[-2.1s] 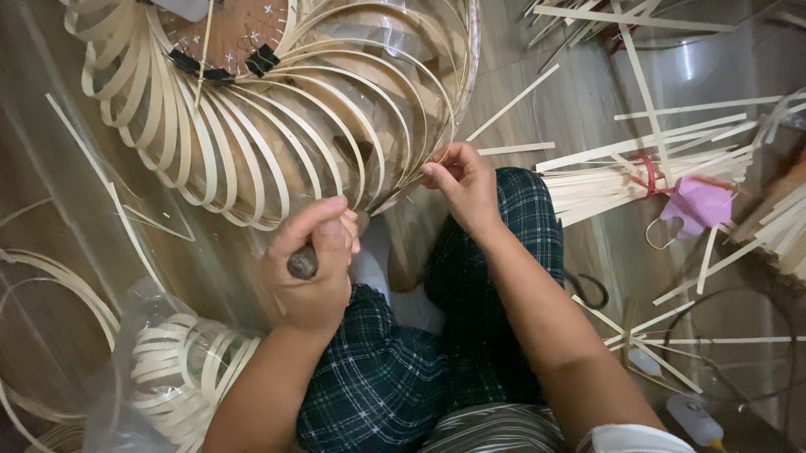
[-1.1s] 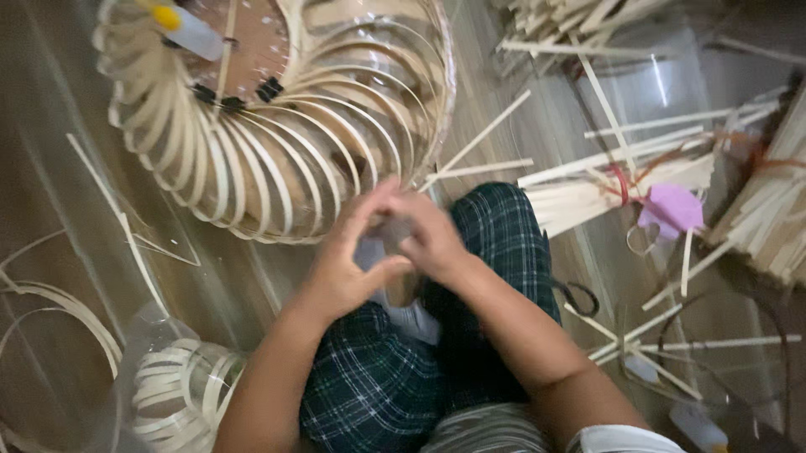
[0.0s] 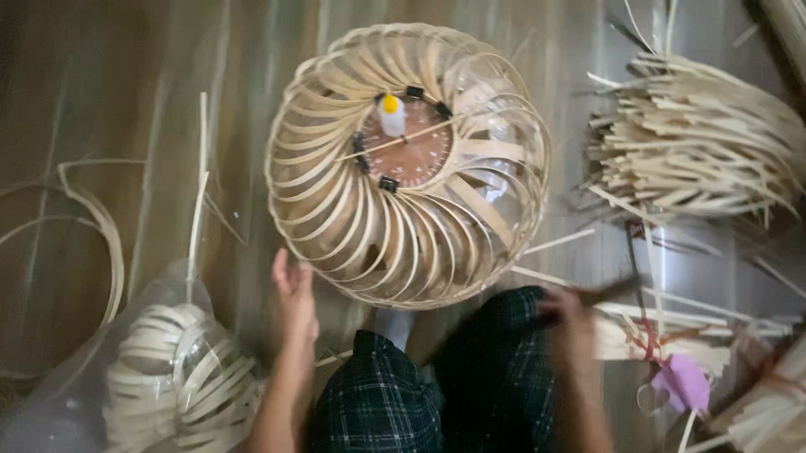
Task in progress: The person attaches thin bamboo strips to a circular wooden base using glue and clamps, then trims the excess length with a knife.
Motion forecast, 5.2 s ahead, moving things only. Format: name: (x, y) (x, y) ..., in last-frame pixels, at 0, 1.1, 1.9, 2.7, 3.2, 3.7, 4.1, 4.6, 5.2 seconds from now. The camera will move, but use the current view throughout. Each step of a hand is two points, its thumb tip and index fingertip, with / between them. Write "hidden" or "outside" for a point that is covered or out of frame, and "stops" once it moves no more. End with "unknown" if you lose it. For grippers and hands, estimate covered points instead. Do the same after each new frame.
knife with wooden handle: (582, 302) (698, 380) (426, 301) (411, 269) (415, 270) (409, 270) (406, 271) (412, 271) (414, 268)
left hand: (306, 263)/(284, 252) (333, 234)/(327, 224) (329, 226)/(330, 219) stops
right hand: (557, 309)/(554, 291) (647, 346)/(652, 346) (402, 311)/(413, 264) (373, 255)/(357, 219) (378, 254)/(370, 218) (376, 257)/(361, 221) (373, 255)/(359, 222) (376, 258)/(359, 224) (378, 258)/(367, 221)

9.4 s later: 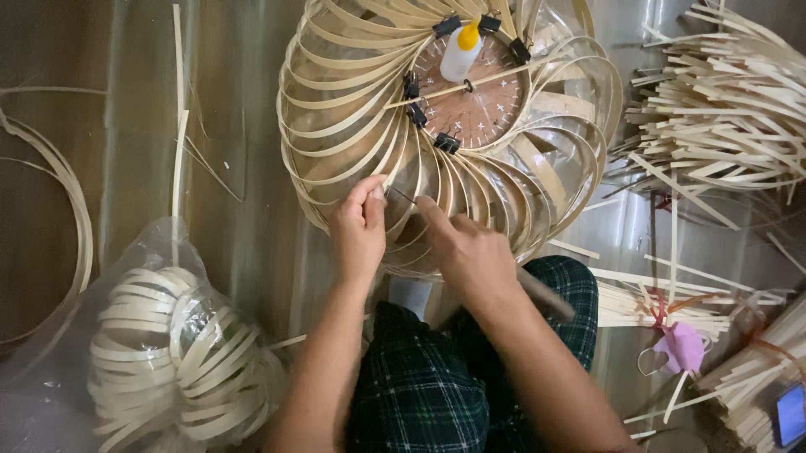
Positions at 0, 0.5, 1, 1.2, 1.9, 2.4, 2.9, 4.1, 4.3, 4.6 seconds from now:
round bamboo strip frame on wooden base: (453, 106) (453, 106) (453, 106) (453, 106) (439, 132) (483, 185) (466, 171) stops
knife with wooden handle: (485, 252) (551, 281) (603, 360) hidden hidden hidden hidden hidden hidden hidden
left hand: (379, 189)/(383, 178) (370, 202)/(366, 188) (313, 283)/(297, 253) (338, 272)/(324, 244) (341, 269)/(311, 222) (301, 233)/(269, 186) (334, 314)/(318, 299) (327, 321)/(322, 297) (337, 335)/(332, 301) (328, 336)/(324, 308)
right hand: (438, 235)/(426, 198) (534, 280)/(546, 245) (598, 336)/(607, 331) (573, 358)/(577, 362) (543, 228)/(528, 224) (487, 333)/(473, 324) (582, 310)/(585, 296) (548, 329)/(542, 315) unknown

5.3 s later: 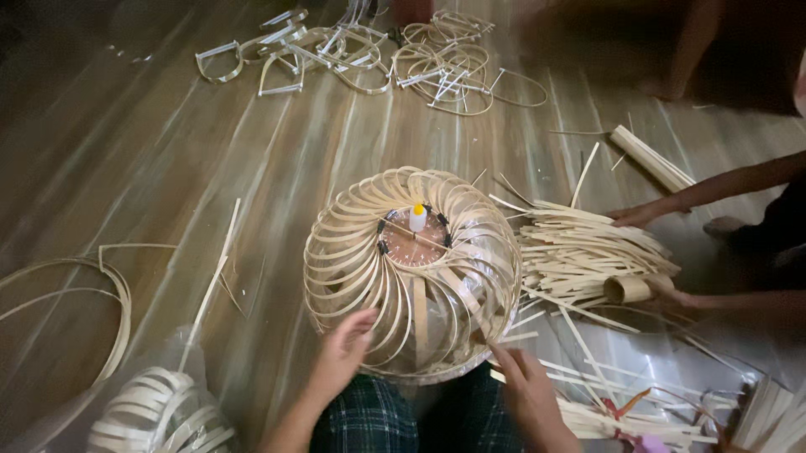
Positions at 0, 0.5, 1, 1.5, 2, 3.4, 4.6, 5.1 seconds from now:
thin flat bamboo strip: (501, 359) (495, 423) (468, 396) (459, 379) (463, 370) (475, 314) (433, 312) (444, 324)
thin flat bamboo strip: (501, 359) (499, 423) (478, 381) (464, 377) (471, 385) (485, 330) (452, 328) (509, 421)
left hand: (368, 340)/(372, 319) (456, 348)/(454, 346) (420, 308)/(419, 308) (422, 305)/(420, 305) (421, 301)/(422, 300) (398, 306)/(404, 280) (395, 300)/(400, 280) (395, 299)/(403, 279)
right hand: (511, 382)/(494, 346) (462, 367)/(457, 361) (535, 369)/(547, 360) (446, 356)/(439, 358) (456, 367)/(448, 364) (463, 316)/(460, 303) (440, 326)/(437, 309) (496, 429)/(471, 393)

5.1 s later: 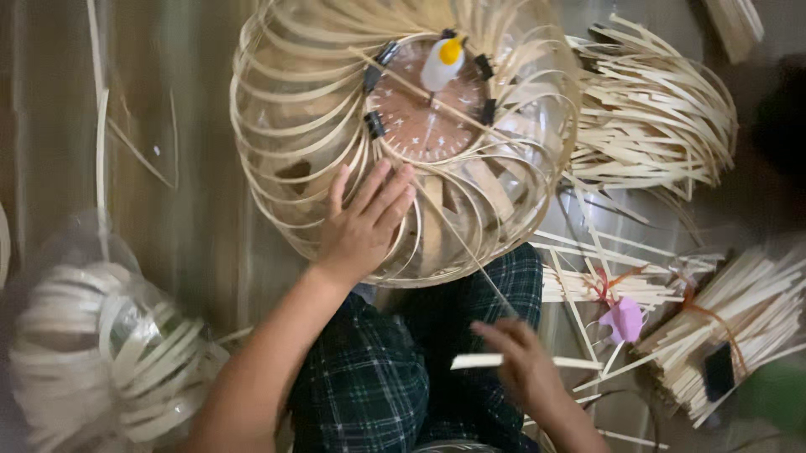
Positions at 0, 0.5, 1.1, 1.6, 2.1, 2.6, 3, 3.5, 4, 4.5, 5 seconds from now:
thin flat bamboo strip: (463, 247) (476, 260) (506, 253) (492, 245) (491, 237) (457, 221) (459, 220) (451, 225) (447, 224) (451, 226) (454, 222)
thin flat bamboo strip: (526, 361) (579, 384) (503, 354) (489, 331) (553, 286) (522, 274) (534, 271) (538, 278) (532, 261) (528, 257) (525, 257)
right hand: (507, 359)/(486, 326) (537, 358)/(540, 344) (456, 368)/(458, 348) (428, 332)/(435, 311) (502, 282)/(511, 237) (485, 258)/(473, 227) (478, 257)/(470, 226) (471, 256)/(464, 227) (497, 233)/(494, 214) (483, 215)/(481, 206) (481, 212)/(470, 196)

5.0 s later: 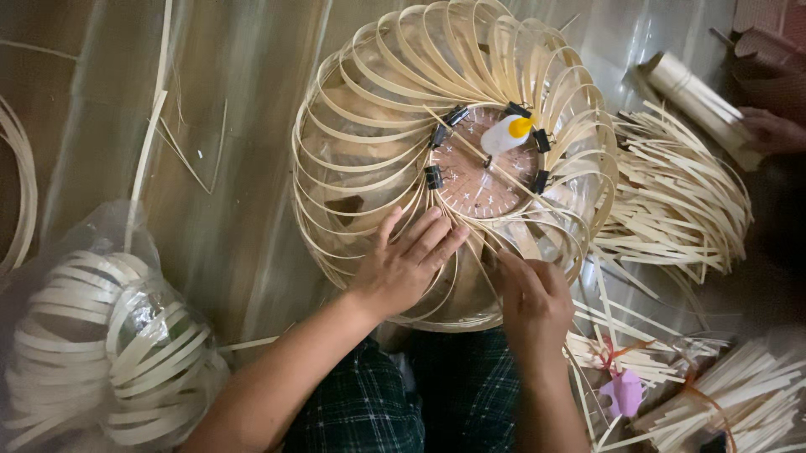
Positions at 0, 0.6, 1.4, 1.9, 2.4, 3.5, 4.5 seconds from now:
white glue bottle with yellow cap: (506, 135) (506, 135) (506, 135) (506, 135) (506, 135) (524, 118) (504, 248)
thin flat bamboo strip: (486, 274) (476, 269) (480, 270) (479, 257) (486, 260) (492, 268) (482, 253)
left hand: (441, 258)/(463, 230) (441, 260)/(463, 231) (458, 262)/(472, 228) (467, 274)/(468, 217) (467, 272)/(468, 217) (467, 268)/(469, 217) (468, 261)/(466, 216)
right hand: (513, 270)/(506, 253) (498, 261)/(497, 255) (495, 259)/(502, 262) (497, 246)/(502, 245) (499, 244)/(504, 241) (509, 133)/(536, 102) (484, 259)/(513, 231)

